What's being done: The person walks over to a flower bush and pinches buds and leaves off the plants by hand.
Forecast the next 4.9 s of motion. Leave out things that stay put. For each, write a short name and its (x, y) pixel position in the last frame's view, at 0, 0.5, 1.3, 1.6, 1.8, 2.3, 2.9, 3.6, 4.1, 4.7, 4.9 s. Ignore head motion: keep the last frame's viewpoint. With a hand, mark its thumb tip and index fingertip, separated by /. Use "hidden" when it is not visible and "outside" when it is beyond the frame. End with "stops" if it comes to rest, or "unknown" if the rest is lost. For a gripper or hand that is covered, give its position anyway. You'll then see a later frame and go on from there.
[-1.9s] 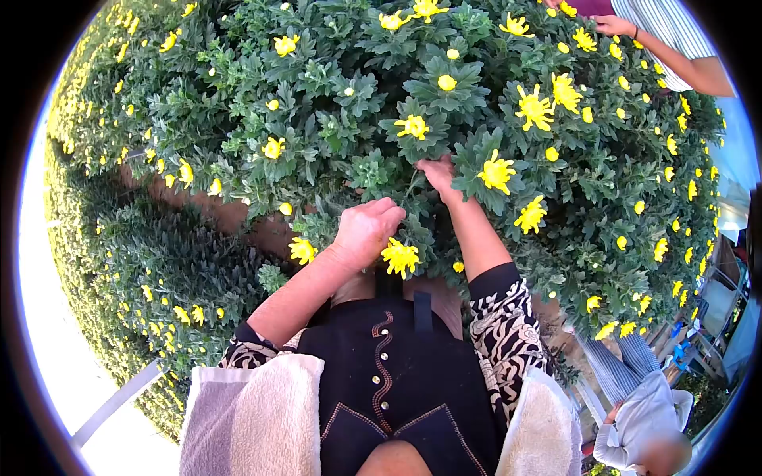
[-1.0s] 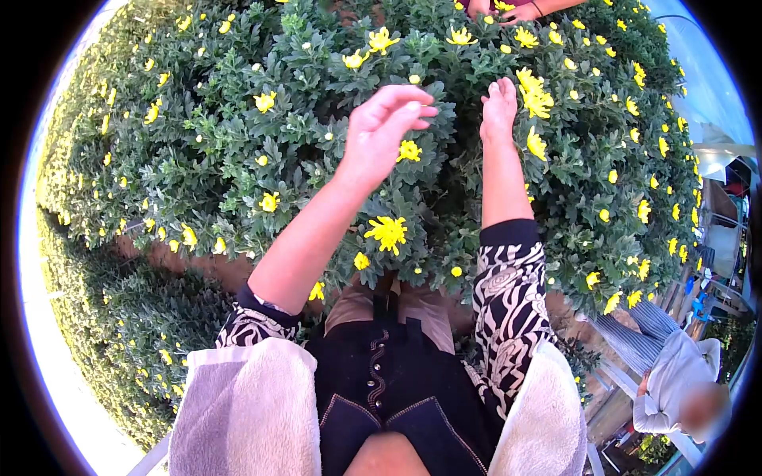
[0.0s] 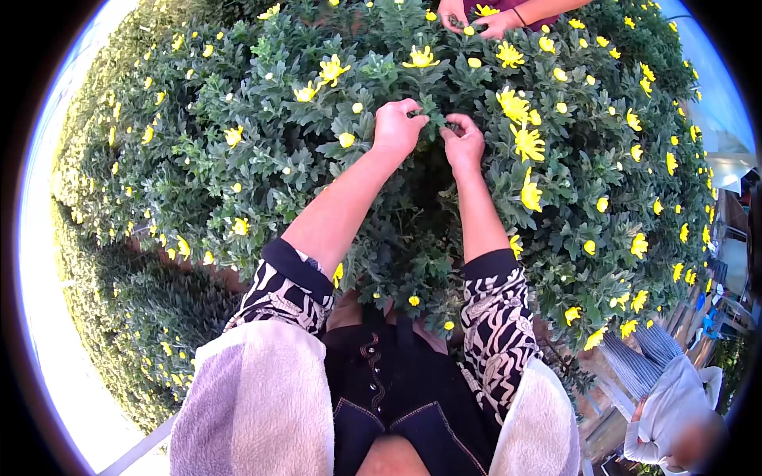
left hand: (423, 117)/(418, 115) (431, 129)/(426, 121) (430, 126)/(430, 128) (428, 133)/(429, 136) (404, 154)/(403, 144) (408, 99)/(416, 96) (434, 121)/(429, 104) (423, 136)/(416, 124) (344, 227)/(354, 218) (306, 246)/(316, 238) (309, 249)/(319, 240)
right hand: (441, 129)/(448, 118) (450, 132)/(452, 135) (438, 130)/(438, 122) (437, 136)/(437, 128) (443, 133)/(444, 122) (459, 81)/(465, 75) (436, 128)/(437, 114) (501, 101)/(527, 108) (553, 86)/(553, 82) (529, 117)/(524, 112) (532, 109)/(526, 106)

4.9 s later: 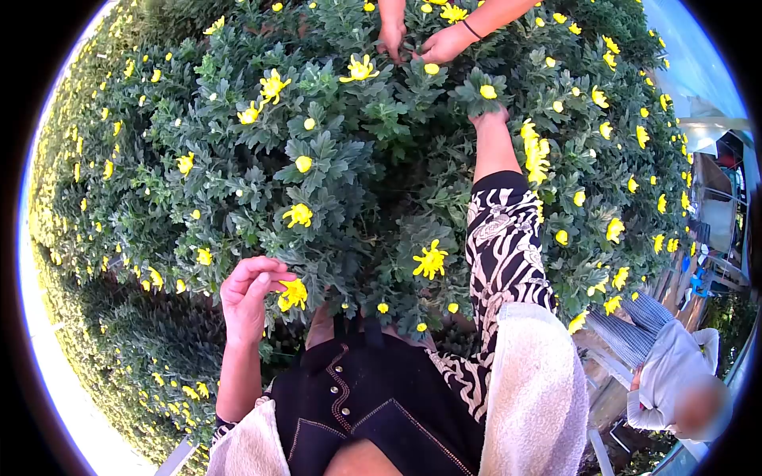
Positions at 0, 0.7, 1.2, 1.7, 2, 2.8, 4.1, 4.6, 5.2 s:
small green sprig with a pale bud: hidden (494, 332) (455, 329) hidden hidden hidden hidden hidden hidden
left hand: (265, 274)/(274, 263) (220, 318)/(227, 310) (255, 348)/(261, 340) (327, 366)/(335, 356) (329, 362)/(334, 352) (291, 314)/(297, 308) (274, 253)/(282, 246) (271, 255)/(285, 252) (247, 288)/(251, 279)
right hand: (489, 94)/(483, 92) (506, 319)/(516, 305) (459, 333)/(465, 332) (456, 277)/(482, 252) (381, 284)/(385, 246) (439, 254)/(438, 244) (421, 233)/(421, 210) (413, 243)/(419, 214) (379, 302)/(376, 291)

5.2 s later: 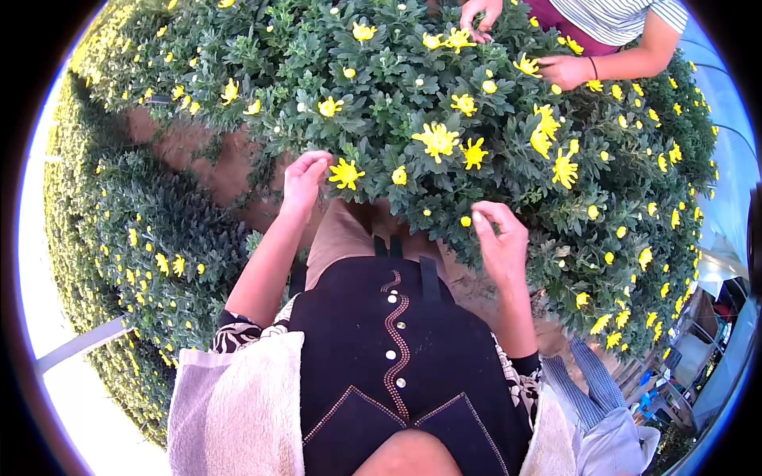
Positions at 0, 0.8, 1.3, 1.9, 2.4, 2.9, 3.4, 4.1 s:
left hand: (326, 161)/(333, 156) (388, 142)/(401, 126) (441, 153)/(452, 146) (466, 164)/(465, 157) (466, 157)/(471, 152) (450, 160)/(466, 147) (425, 133)/(427, 122) (292, 138)/(297, 138)
right hand: (478, 218)/(478, 209) (454, 162)/(471, 146) (483, 179)/(503, 160) (480, 184)/(494, 161) (472, 182)/(486, 162) (460, 173)/(494, 162) (489, 174)/(500, 169) (545, 285)/(540, 284)

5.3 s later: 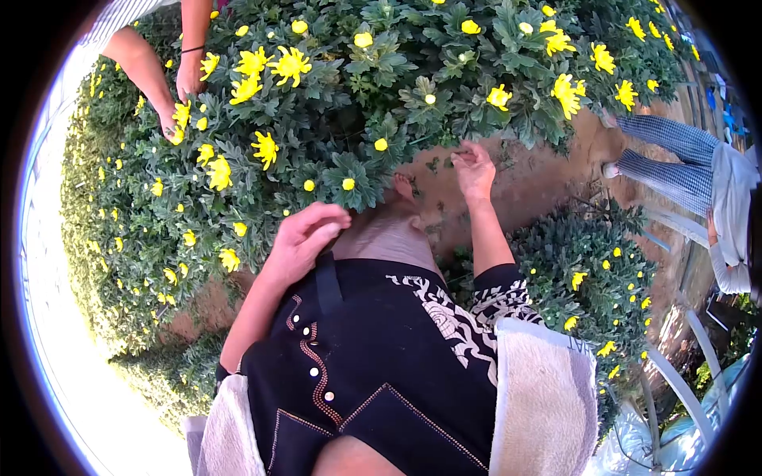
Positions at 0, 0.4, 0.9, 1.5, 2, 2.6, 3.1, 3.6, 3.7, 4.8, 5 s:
left hand: (336, 228)/(345, 219) (425, 162)/(424, 146) (433, 142)/(425, 128) (422, 132)/(415, 123) (427, 136)/(422, 125) (428, 137)/(425, 128) (429, 132)/(424, 123) (430, 137)/(425, 125) (429, 137)/(425, 126) (425, 132)/(423, 127) (429, 138)/(435, 128)
right hand: (454, 156)/(464, 142) (444, 142)/(448, 129) (439, 140)/(444, 136) (450, 144)/(457, 139) (452, 139)/(458, 139) (445, 135)/(448, 133) (443, 132)/(444, 126) (451, 148)/(458, 143) (445, 147)/(452, 142) (444, 144)/(443, 143) (440, 146)/(441, 140)

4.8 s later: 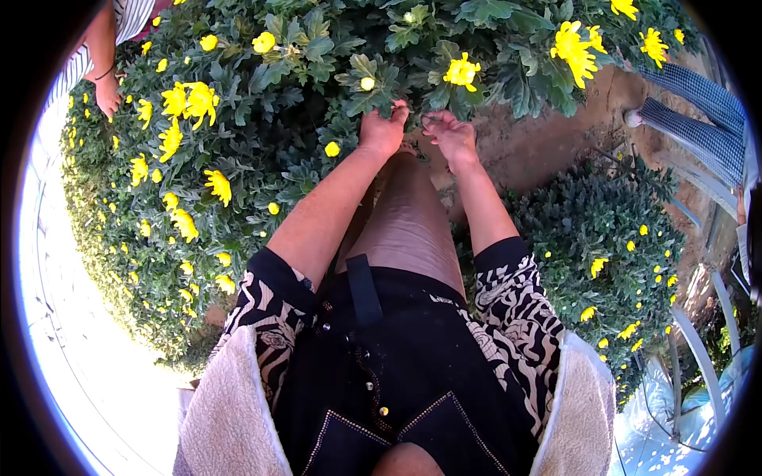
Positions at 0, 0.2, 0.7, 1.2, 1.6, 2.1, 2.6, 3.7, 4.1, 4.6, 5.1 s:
left hand: (401, 108)/(398, 101) (406, 115)/(411, 102) (410, 118)/(412, 118) (431, 146)/(429, 113) (351, 253)/(362, 238) (246, 317)/(248, 301) (258, 314)/(259, 302) (256, 301)/(259, 295) (220, 313)/(227, 305) (213, 240)/(203, 226) (219, 228)/(216, 221)
right hand: (426, 120)/(424, 117) (420, 124)/(421, 116) (441, 115)/(444, 107) (457, 162)/(458, 153) (475, 119)/(474, 109) (528, 4)/outside (501, 8)/outside (417, 222)/(421, 204) (228, 268)/(226, 256) (219, 226)/(221, 220) (226, 224)/(225, 221)

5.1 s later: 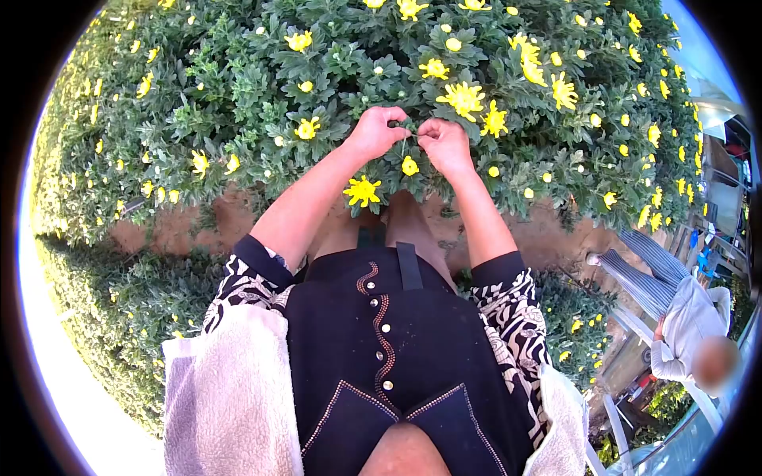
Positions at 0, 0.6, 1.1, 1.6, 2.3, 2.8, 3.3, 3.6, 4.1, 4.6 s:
left hand: (407, 135)/(404, 126) (403, 136)/(403, 131) (400, 136)/(400, 130) (397, 129)/(398, 124) (405, 116)/(403, 114) (410, 122)/(409, 114) (410, 127)/(409, 118) (410, 129)/(407, 119) stops
right hand: (419, 140)/(418, 136) (415, 133)/(413, 124) (424, 136)/(414, 118) (421, 133)/(418, 126) (410, 128)/(420, 123) (418, 134)/(424, 119) (421, 129)/(427, 123) (417, 133)/(426, 129) (426, 132)/(421, 117) (420, 129)/(418, 120)

